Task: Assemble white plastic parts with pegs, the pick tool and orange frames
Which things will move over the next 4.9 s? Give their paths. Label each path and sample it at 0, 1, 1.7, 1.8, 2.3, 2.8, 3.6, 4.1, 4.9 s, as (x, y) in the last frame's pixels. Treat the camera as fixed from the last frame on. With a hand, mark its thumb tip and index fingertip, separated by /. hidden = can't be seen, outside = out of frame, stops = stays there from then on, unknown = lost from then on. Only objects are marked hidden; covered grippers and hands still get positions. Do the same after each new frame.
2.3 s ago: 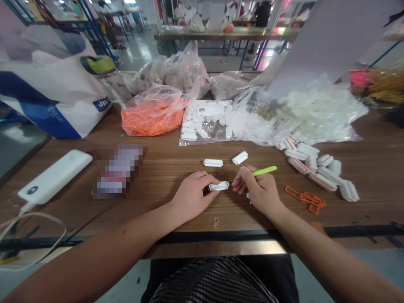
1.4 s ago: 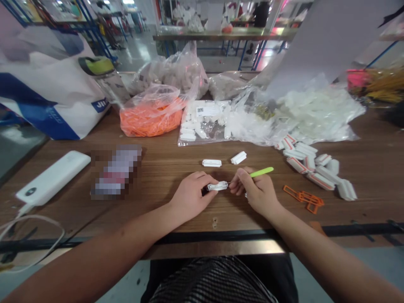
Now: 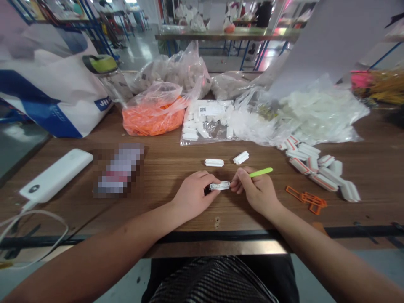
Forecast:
green-handled pick tool: (256, 173) (260, 171) (273, 179) stops
orange plastic frame: (295, 194) (295, 194) (295, 194) (296, 191) (303, 189) (237, 179) (228, 181) (229, 187) (228, 186)
left hand: (217, 189)/(221, 187) (216, 189)/(219, 176) (218, 186)/(221, 181) (218, 186)/(220, 181) (218, 185)/(219, 179) (227, 192)/(227, 179) (231, 195)/(225, 182) (230, 196)/(226, 184) (228, 197)/(229, 185)

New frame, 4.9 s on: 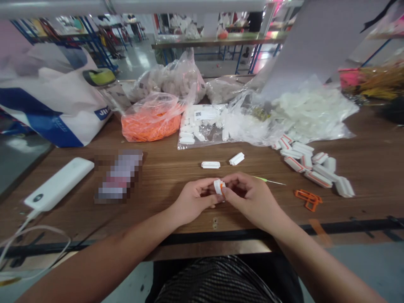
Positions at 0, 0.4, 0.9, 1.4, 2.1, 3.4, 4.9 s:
orange plastic frame: (223, 187) (222, 189) (217, 181) (215, 179) (217, 183) (215, 179) (215, 179)
left hand: (225, 198)/(226, 186) (224, 198)/(226, 187) (219, 188)/(219, 175) (216, 184)/(217, 174) (219, 188)/(220, 177) (217, 185)/(216, 173) (217, 191)/(219, 174)
right hand: (222, 188)/(219, 186) (221, 186)/(220, 187) (222, 188)/(218, 181) (223, 191)/(220, 187) (225, 196)/(225, 199) (227, 195)/(221, 192) (226, 202)/(215, 183)

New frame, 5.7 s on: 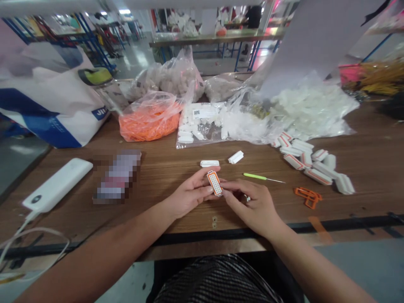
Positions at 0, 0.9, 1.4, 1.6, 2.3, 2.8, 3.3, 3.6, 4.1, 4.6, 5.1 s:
white oblong plastic part: (215, 183) (220, 193) (216, 186) (214, 183) (215, 183) (302, 168) (301, 170) (300, 171) stops
orange plastic frame: (215, 183) (220, 193) (217, 185) (215, 182) (216, 182) (302, 168) (301, 171) (299, 172) stops
white oblong plastic part: (235, 157) (235, 157) (235, 157) (235, 157) (235, 157) (235, 157) (236, 157) (239, 164) (224, 191) (221, 188) (216, 187)
left hand: (215, 189)/(220, 170) (220, 198)/(229, 179) (217, 192)/(221, 174) (216, 188)/(218, 172) (218, 188)/(218, 173) (219, 189)/(221, 179) (217, 189)/(219, 180) (218, 190)/(220, 179) (219, 197)/(222, 175) (218, 194)/(221, 186) (213, 192)/(215, 186)
right hand: (226, 192)/(219, 188) (224, 190)/(224, 191) (223, 192)/(224, 191) (223, 196)/(227, 197) (219, 195)/(214, 184) (300, 168)/(312, 171) (238, 159)/(231, 156) (242, 168)/(238, 165) (230, 193)/(226, 174) (237, 188)/(232, 170) (258, 184)/(257, 190)

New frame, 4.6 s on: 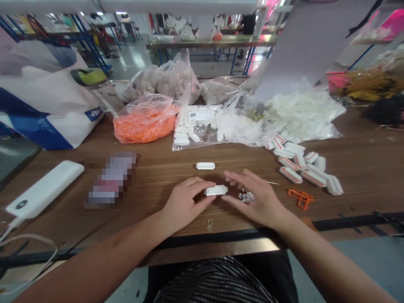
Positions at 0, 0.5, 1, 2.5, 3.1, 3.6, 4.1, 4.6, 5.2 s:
green-handled pick tool: (270, 182) (270, 182) (250, 178) (261, 165) stops
white oblong plastic part: (216, 190) (211, 189) (211, 190) (211, 191) (211, 193) (205, 194) (205, 194) (205, 193) (212, 191)
left hand: (214, 196)/(216, 188) (209, 194)/(210, 188) (208, 194)/(210, 188) (208, 194)/(211, 188) (205, 196)/(206, 191) (209, 196)/(208, 193) (209, 196)/(208, 193) (208, 196)/(208, 192) (206, 195)/(208, 188)
right hand: (232, 190)/(227, 172) (253, 186)/(252, 192) (257, 182)/(252, 189) (249, 178)/(249, 183) (222, 185)/(222, 190) (212, 189)/(213, 193) (210, 190)/(212, 193) (214, 194)/(209, 195) (256, 180)/(257, 187)

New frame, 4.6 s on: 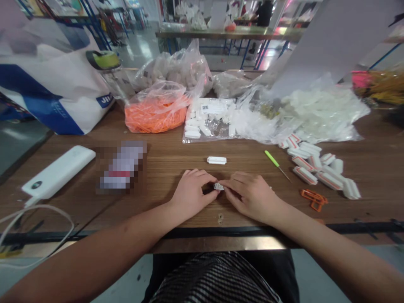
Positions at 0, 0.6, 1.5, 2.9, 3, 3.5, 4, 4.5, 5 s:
right hand: (226, 188)/(220, 188) (269, 177)/(269, 184) (274, 184)/(269, 188) (222, 183)/(223, 188) (222, 183)/(222, 188) (221, 190)/(216, 191) (265, 180)/(263, 185) (256, 186)/(257, 192) (253, 181)/(253, 186)

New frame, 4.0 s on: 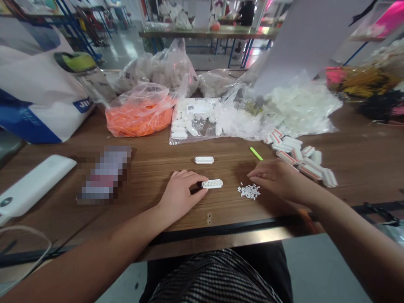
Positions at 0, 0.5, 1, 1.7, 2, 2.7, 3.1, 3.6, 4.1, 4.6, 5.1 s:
right hand: (251, 177)/(250, 182) (243, 184)/(245, 189) (240, 179)/(241, 184) (241, 180)/(242, 187) (239, 182)/(238, 188) (208, 183)/(211, 187) (210, 187)/(210, 190) (246, 174)/(245, 181) (257, 183)/(257, 190) (257, 183)/(257, 187) (259, 179)/(261, 186)

